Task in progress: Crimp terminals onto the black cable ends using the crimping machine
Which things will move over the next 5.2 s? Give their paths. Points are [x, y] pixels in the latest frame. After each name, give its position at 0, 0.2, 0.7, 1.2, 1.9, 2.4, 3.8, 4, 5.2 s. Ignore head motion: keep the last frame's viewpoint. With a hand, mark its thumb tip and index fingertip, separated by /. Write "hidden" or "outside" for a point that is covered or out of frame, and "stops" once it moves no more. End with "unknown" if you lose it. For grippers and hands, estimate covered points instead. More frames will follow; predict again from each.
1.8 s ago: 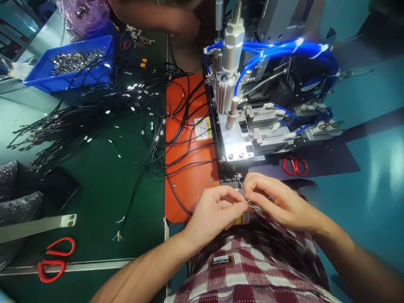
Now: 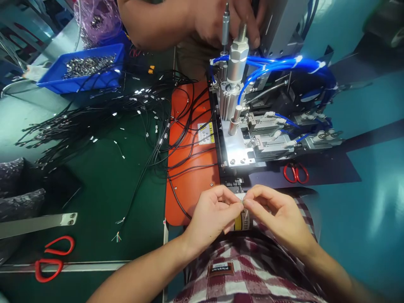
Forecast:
left hand: [250, 202]/[237, 206] [246, 201]/[237, 206] [241, 198]/[236, 202] [241, 199]/[234, 202] [244, 199]/[238, 204] [245, 201]/[238, 205] [250, 198]/[245, 198] [252, 199]/[245, 201] [230, 187]/[239, 182]
right hand: [244, 200]/[247, 207] [243, 198]/[247, 207] [242, 196]/[243, 204] [240, 198]/[242, 203] [243, 198]/[245, 206] [243, 198]/[245, 206] [244, 192]/[250, 205] [245, 194]/[249, 205] [243, 176]/[246, 183]

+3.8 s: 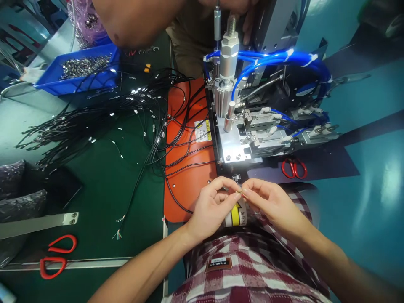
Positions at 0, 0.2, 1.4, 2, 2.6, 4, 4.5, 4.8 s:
left hand: [246, 194]/[241, 194] [247, 194]/[240, 196] [227, 184]/[236, 178] stops
right hand: [239, 188]/[245, 200] [240, 190]/[245, 200] [240, 172]/[243, 179] [242, 174]/[243, 179] stops

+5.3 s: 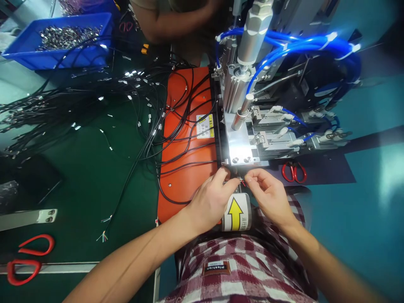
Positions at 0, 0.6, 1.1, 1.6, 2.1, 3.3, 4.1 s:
left hand: [232, 188]/[238, 184] [231, 189]/[238, 183] [228, 187]/[238, 182] [228, 188]/[238, 182] [229, 189]/[239, 183] [229, 186]/[238, 181] [222, 191]/[230, 182]

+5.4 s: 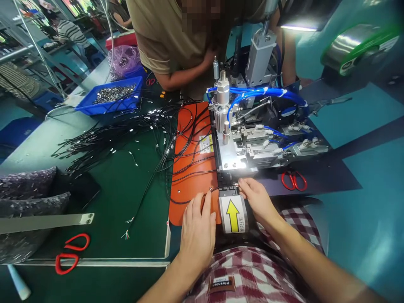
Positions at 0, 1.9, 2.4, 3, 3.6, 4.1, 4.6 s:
black cable with stripped wire ends: [174, 200] [178, 190] stops
black cable with stripped wire ends: [153, 175] [153, 175] [171, 197] [174, 194] stops
left hand: [209, 214]/[209, 193] [138, 218]/[155, 213] [220, 234]/[211, 245] [233, 199]/[237, 206] [232, 196]/[235, 202] [233, 199]/[233, 203] [232, 198]/[230, 202]
right hand: [239, 178]/[240, 188] [229, 237]/[224, 223] [238, 224]/[240, 222] [240, 193]/[236, 195] [239, 189]/[235, 195] [234, 192]/[235, 202] [236, 199]/[234, 200]

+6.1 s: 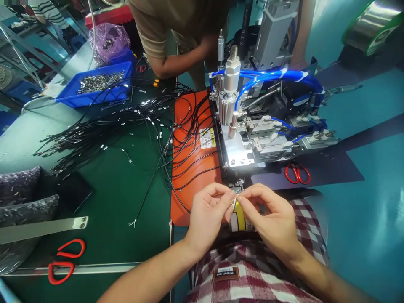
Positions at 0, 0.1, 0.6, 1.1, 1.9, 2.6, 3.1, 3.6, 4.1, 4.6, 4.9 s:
left hand: [237, 191]/[232, 199] [234, 190]/[231, 198] [238, 191]/[231, 201] [232, 189]/[229, 200] [237, 192]/[234, 202] [240, 199]/[237, 207] [242, 197]/[235, 204] [235, 192]/[232, 199] [247, 200]/[241, 201] [242, 193]/[237, 199] [241, 195]/[238, 201]
right hand: [240, 198]/[242, 202] [245, 194]/[243, 199] [245, 200]/[242, 200] [242, 205]/[235, 202] [244, 200]/[242, 200] [247, 201]/[241, 204] [246, 196]/[244, 200] [236, 200]/[239, 207] [244, 204]/[246, 213] [235, 201]/[237, 209] [245, 193]/[244, 196]

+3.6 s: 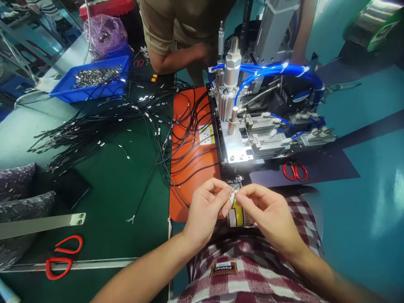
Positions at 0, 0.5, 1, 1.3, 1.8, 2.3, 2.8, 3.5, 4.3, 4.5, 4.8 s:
left hand: [234, 188]/[230, 195] [245, 196]/[239, 197] [240, 188]/[235, 194] [239, 191]/[237, 197] [240, 193]/[238, 198] [249, 210]/[242, 213] [247, 199]/[242, 203] [244, 192]/[237, 196] stops
right hand: [235, 196]/[237, 203] [242, 199]/[244, 209] [233, 197]/[235, 204] [244, 189]/[242, 192] [239, 190]/[241, 197] [243, 197]/[247, 205] [247, 185]/[247, 193] [244, 194]/[244, 200] [239, 190]/[242, 197] [238, 189]/[241, 196] [242, 194]/[243, 200]

